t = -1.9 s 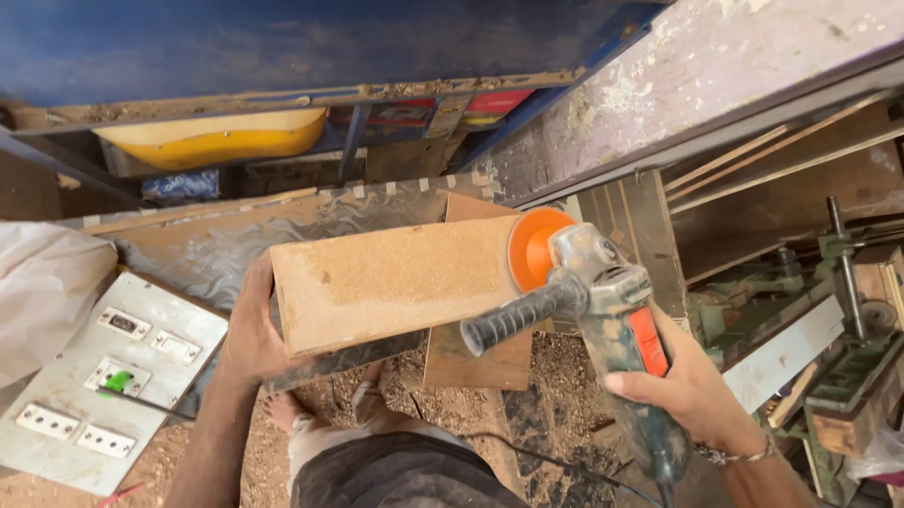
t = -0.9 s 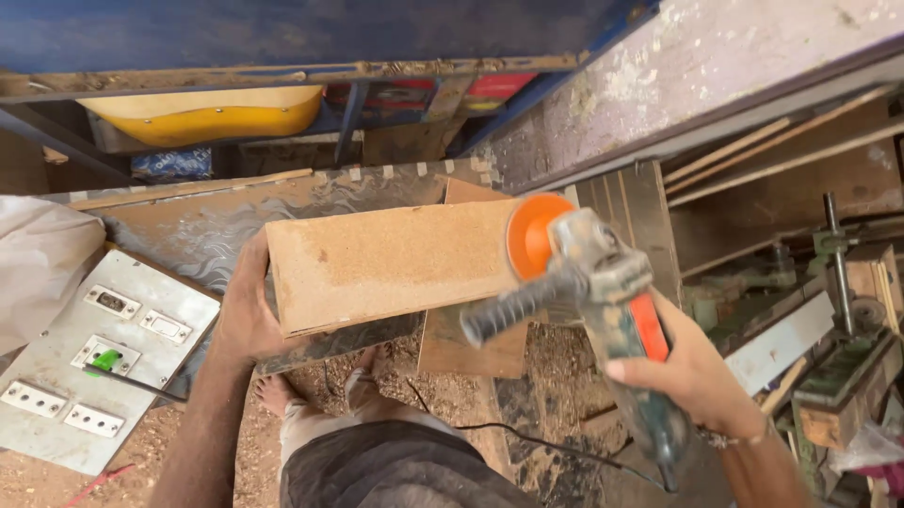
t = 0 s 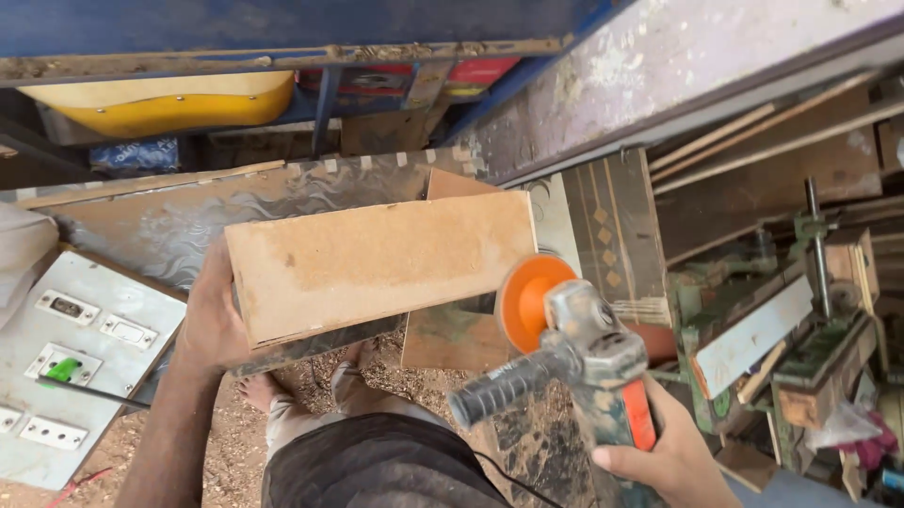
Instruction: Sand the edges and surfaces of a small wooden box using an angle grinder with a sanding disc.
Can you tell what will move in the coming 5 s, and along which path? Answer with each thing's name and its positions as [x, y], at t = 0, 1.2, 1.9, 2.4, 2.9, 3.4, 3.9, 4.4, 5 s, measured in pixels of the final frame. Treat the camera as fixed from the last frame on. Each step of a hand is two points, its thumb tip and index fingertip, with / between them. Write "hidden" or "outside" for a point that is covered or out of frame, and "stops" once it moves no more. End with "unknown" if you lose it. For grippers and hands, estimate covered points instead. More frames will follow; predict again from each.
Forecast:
angle grinder with orange sanding disc: [605, 384] hidden hidden [594, 311] [452, 331] [359, 367] [580, 293] [641, 401] [683, 466]
small open wooden box: [384, 267] [372, 227] [372, 227] [372, 227] [372, 227] [416, 229] [389, 253] [376, 245] [430, 232]
left hand: [299, 314]/[264, 236] [308, 346]/[170, 247] [585, 413]/[558, 351] [613, 422]/[593, 391] [266, 367]/[113, 306] [285, 347]/[231, 262] [297, 365]/[247, 261] [441, 236]/[416, 200] [338, 190]/[329, 220]

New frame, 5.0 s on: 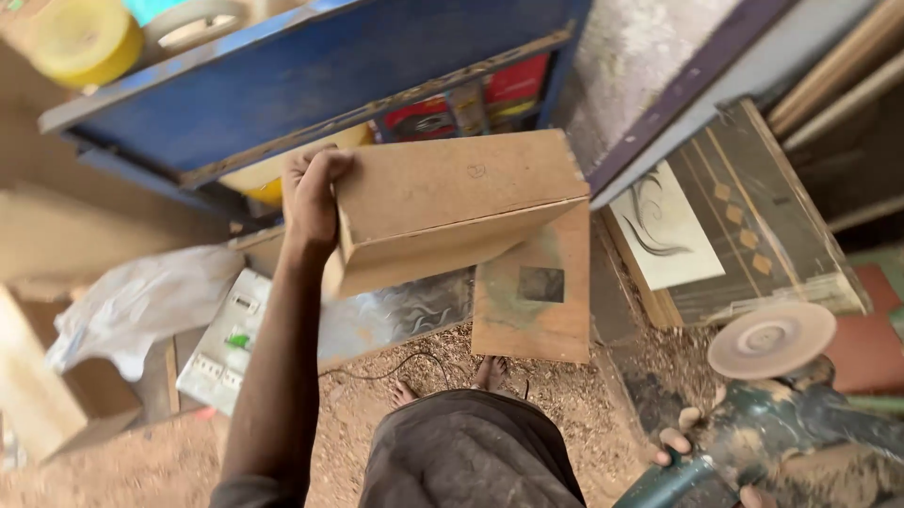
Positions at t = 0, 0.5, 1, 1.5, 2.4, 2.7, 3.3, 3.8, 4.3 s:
angle grinder with orange sanding disc: [742, 440] [690, 416] [646, 387] [619, 355] [401, 330] [354, 277] [451, 327] [414, 352] [398, 358]
small open wooden box: [455, 209] [424, 240] [394, 245] [394, 245] [386, 233] stops
left hand: [348, 161]/[346, 185] [300, 237]/[294, 251] [500, 417]/[487, 382] [571, 497]/[564, 426] [357, 294]/[312, 238] [351, 300]/[313, 239] [356, 306]/[315, 241] [353, 302]/[314, 241] [352, 298]/[314, 239]
right hand: [737, 471]/[709, 381] [698, 469]/[667, 384] [700, 414]/[637, 354] [616, 411]/[602, 341] [401, 392]/[408, 309] [355, 340]/[362, 262] [440, 396]/[457, 314] [407, 417]/[422, 318] [387, 424]/[413, 314]

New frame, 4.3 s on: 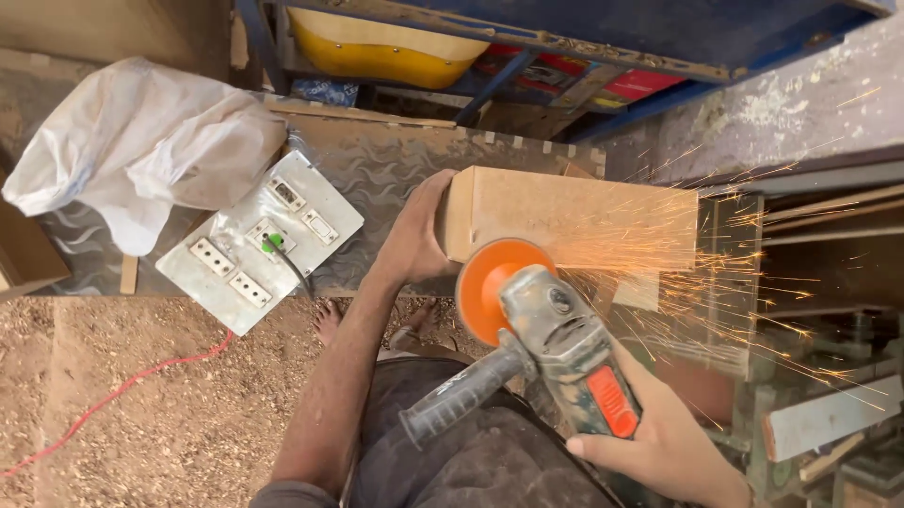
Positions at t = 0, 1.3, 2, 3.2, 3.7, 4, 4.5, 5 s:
angle grinder with orange sanding disc: [576, 370] [599, 370] [685, 386] [663, 397] [713, 396] [654, 387] [731, 398] [698, 423]
small open wooden box: [572, 222] [588, 230] [587, 236] [580, 240] [576, 237] [563, 241] [552, 238] [543, 236]
left hand: [479, 260]/[458, 172] [486, 265]/[465, 179] [490, 263]/[471, 181] [477, 258]/[459, 194] [466, 265]/[447, 197] [456, 276]/[450, 224] [443, 273]/[439, 230] [430, 278]/[428, 230]
right hand: [572, 443]/[589, 325] [588, 436]/[608, 323] [655, 431]/[671, 378] [646, 447]/[668, 370] [685, 432]/[702, 381] [656, 443]/[672, 355] [708, 441]/[714, 389] [691, 473]/[696, 401]

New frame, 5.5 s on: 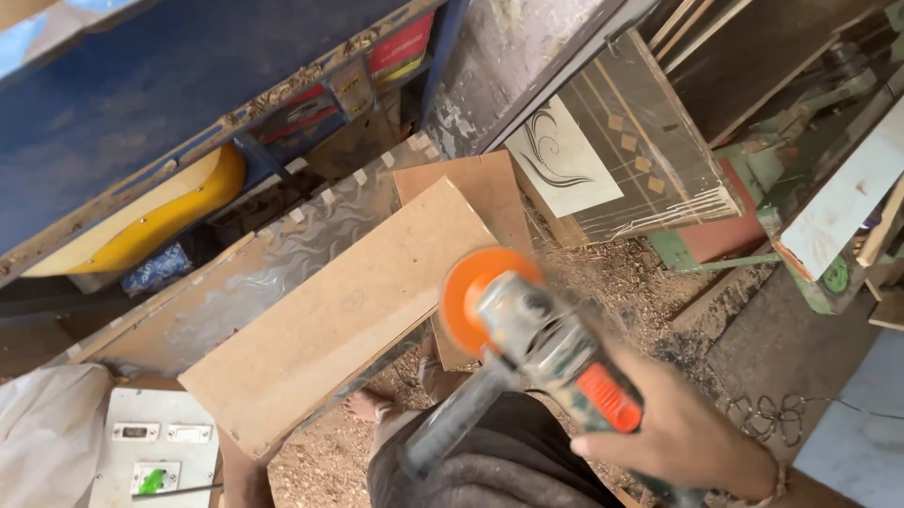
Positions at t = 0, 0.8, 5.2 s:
angle grinder with orange sanding disc: [568, 370] [577, 335] hidden
small open wooden box: [342, 313] [345, 300] [340, 418]
left hand: [311, 390]/[267, 345] [304, 388]/[271, 355] outside/[275, 478]
right hand: [580, 446]/[568, 318] [584, 412]/[575, 335] unknown

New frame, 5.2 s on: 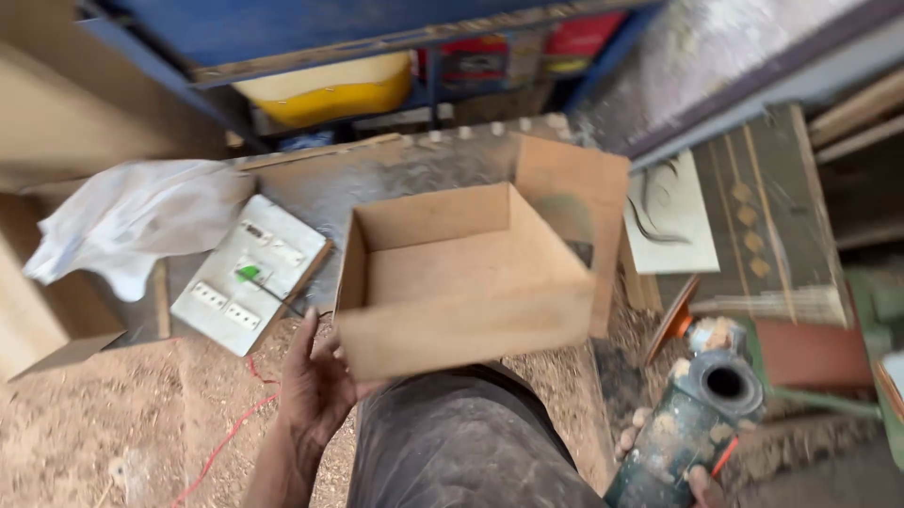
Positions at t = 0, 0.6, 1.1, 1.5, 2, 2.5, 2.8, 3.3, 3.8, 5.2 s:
angle grinder with orange sanding disc: hidden [653, 444] [590, 401] [554, 383] [476, 395] [465, 399] [446, 398] [516, 379] [505, 381] [538, 366]
small open wooden box: [455, 282] [442, 230] [435, 226] [435, 226] [435, 226] [441, 229] [445, 229] [445, 230] [443, 227] [434, 223]
left hand: [313, 314]/[366, 319] [378, 306]/[381, 300] [555, 473]/[525, 445] [548, 483]/[554, 450] [352, 286]/[336, 276] [388, 254]/[363, 214] [389, 255]/[365, 215] [387, 258]/[365, 218] [380, 261]/[359, 225] [357, 262]/[343, 225]

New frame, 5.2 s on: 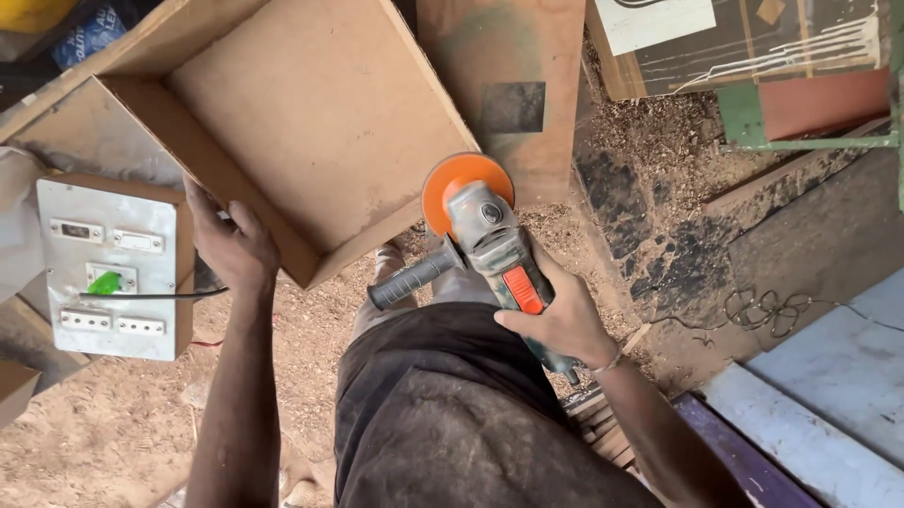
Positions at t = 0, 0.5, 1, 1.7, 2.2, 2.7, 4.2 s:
angle grinder with orange sanding disc: [506, 268] [491, 271] [505, 264] [379, 342] [354, 323] [318, 298] [241, 196]
small open wooden box: [299, 124] [300, 126] [321, 129] [345, 114] [344, 114] [342, 141] [357, 166]
left hand: [232, 206]/[181, 162] [234, 206]/[180, 166] [226, 199]/[184, 171] [248, 164]/[239, 172] [234, 157]/[115, 72] [99, 90]/[143, 105] [328, 298]/[275, 262]
right hand: [494, 321]/[510, 234] [485, 318]/[504, 234] [489, 317]/[499, 250] [401, 385]/[379, 292] [373, 377]/[359, 281] [330, 353]/[316, 254] [261, 256]/[250, 180]

